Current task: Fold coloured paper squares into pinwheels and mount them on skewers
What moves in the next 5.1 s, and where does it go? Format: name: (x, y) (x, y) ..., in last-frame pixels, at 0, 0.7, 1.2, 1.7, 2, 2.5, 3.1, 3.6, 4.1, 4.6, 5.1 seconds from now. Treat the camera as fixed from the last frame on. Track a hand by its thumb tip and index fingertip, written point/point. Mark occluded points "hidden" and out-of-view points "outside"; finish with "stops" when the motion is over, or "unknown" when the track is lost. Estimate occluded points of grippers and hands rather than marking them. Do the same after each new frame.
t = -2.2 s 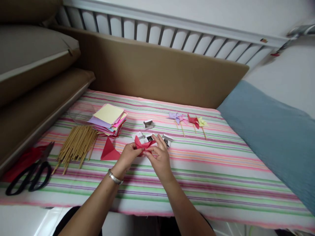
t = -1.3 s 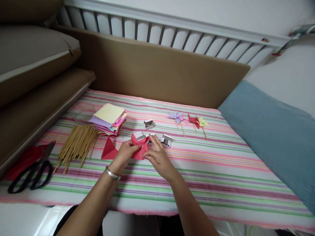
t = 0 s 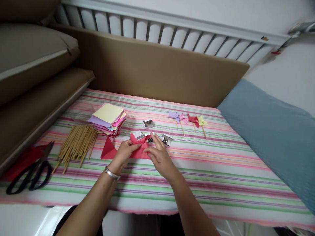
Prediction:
red paper pinwheel: (141, 147) (138, 160) (138, 224) outside outside outside outside outside (120, 230) (99, 224) (98, 227)
left hand: (143, 145)/(142, 143) (142, 157)/(140, 157) outside/(144, 218) unknown
right hand: (149, 153)/(143, 153) (148, 167)/(141, 168) (152, 231)/(148, 233) outside outside outside outside/(177, 231) outside (127, 233)/(127, 222) (152, 146)/(152, 146) (150, 140)/(150, 141)

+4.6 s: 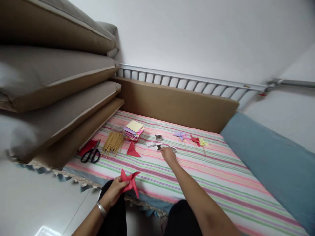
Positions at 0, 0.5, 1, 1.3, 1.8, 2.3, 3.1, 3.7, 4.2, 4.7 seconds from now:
red paper pinwheel: (130, 181) (130, 182) (130, 181) (129, 181) (130, 180) (131, 176) (131, 171) (132, 170) (133, 170) (130, 171)
left hand: (130, 181)/(131, 181) (130, 182)/(131, 182) (130, 181)/(131, 180) (130, 181)/(130, 181) (130, 181)/(129, 181) (131, 175)/(131, 176) (132, 171)/(131, 171) (133, 170)/(131, 170) (133, 169)/(132, 169) (131, 171)/(130, 172)
right hand: (161, 151)/(161, 152) (160, 148)/(160, 149) (158, 147)/(157, 148) (157, 146)/(159, 146) (164, 166)/(161, 164) (162, 165)/(159, 165) (164, 165)/(162, 164) (169, 166)/(165, 165) (170, 167)/(166, 166) (167, 163)/(167, 163)

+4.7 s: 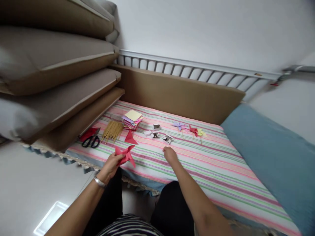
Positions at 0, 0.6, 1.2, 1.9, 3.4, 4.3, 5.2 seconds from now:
red paper pinwheel: (126, 155) (133, 152) (136, 152) (138, 154) (141, 157) (141, 157) (133, 159)
left hand: (127, 155)/(126, 155) (134, 151)/(133, 150) (140, 153)/(140, 148) (142, 155)/(142, 152) (144, 158)/(144, 155) (144, 158)/(144, 155) (135, 160)/(135, 160)
right hand: (163, 151)/(163, 150) (143, 153)/(141, 153) (141, 155)/(139, 154) (143, 157)/(142, 156) (144, 157)/(145, 156) (144, 156)/(144, 156) (138, 157)/(145, 140)

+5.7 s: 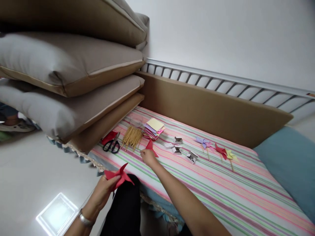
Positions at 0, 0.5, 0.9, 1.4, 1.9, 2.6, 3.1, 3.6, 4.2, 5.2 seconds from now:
red paper pinwheel: (120, 176) (123, 173) (161, 167) (191, 149) (184, 153) (188, 153) (188, 152) (188, 152) (187, 151) (187, 149)
wooden skewer: hidden (142, 142) (175, 156) (201, 145) (192, 150) (196, 147) (196, 147) (196, 147) (194, 146) hidden
left hand: (121, 176)/(121, 178) (123, 174)/(123, 175) (160, 167)/(159, 166) (189, 150)/(188, 152) (182, 154)/(181, 154) (183, 152)/(184, 152) (183, 151)/(184, 151) (183, 151)/(184, 150) (183, 150)/(183, 151) (181, 150)/(180, 149)
right hand: (139, 151)/(139, 151) (139, 142)/(140, 143) (172, 156)/(166, 155) (195, 146)/(190, 141) (184, 154)/(181, 152) stops

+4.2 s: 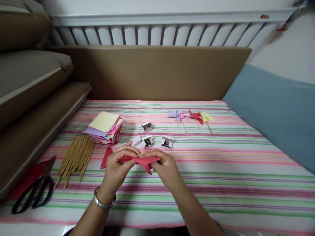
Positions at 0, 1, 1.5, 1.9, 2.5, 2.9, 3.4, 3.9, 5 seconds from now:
red paper pinwheel: (143, 161) (140, 158) (139, 157) (136, 153) (124, 145) (160, 118) (171, 112) (168, 115) (168, 116)
wooden skewer: (145, 156) hidden hidden hidden (140, 153) (167, 134) (173, 122) (170, 126) (170, 126)
left hand: (139, 159)/(139, 159) (139, 155)/(136, 156) (136, 155)/(134, 154) (135, 151)/(130, 149) (122, 144)/(117, 138) (118, 141)/(115, 134) (113, 140)/(111, 134) (107, 140)/(105, 133) (27, 162)/(51, 169)
right hand: (147, 159)/(144, 159) (147, 158)/(143, 158) (146, 158)/(142, 157) (145, 158)/(141, 154) (143, 159)/(143, 161) (168, 139)/(167, 139) (171, 125)/(174, 123) (171, 125)/(174, 123) (118, 155)/(117, 154)

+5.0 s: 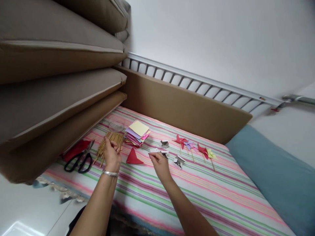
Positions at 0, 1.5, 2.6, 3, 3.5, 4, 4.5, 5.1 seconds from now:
pale yellow paper square: (139, 128) (142, 123) (162, 148) (162, 149) (163, 154) (160, 156) (158, 152) (158, 151)
left hand: (107, 136)/(115, 146) (127, 131)/(134, 133) (158, 148)/(160, 145) (158, 150)/(161, 146) (158, 151)/(161, 149) (161, 154)/(160, 150) (160, 151)/(158, 147) (161, 151)/(158, 147)
right hand: (152, 154)/(149, 154) (147, 126)/(145, 124) (170, 164)/(168, 155) (169, 162)/(165, 161) (169, 164)/(167, 165) (173, 161)/(170, 158) (160, 165)/(156, 162) (160, 164)/(158, 162)

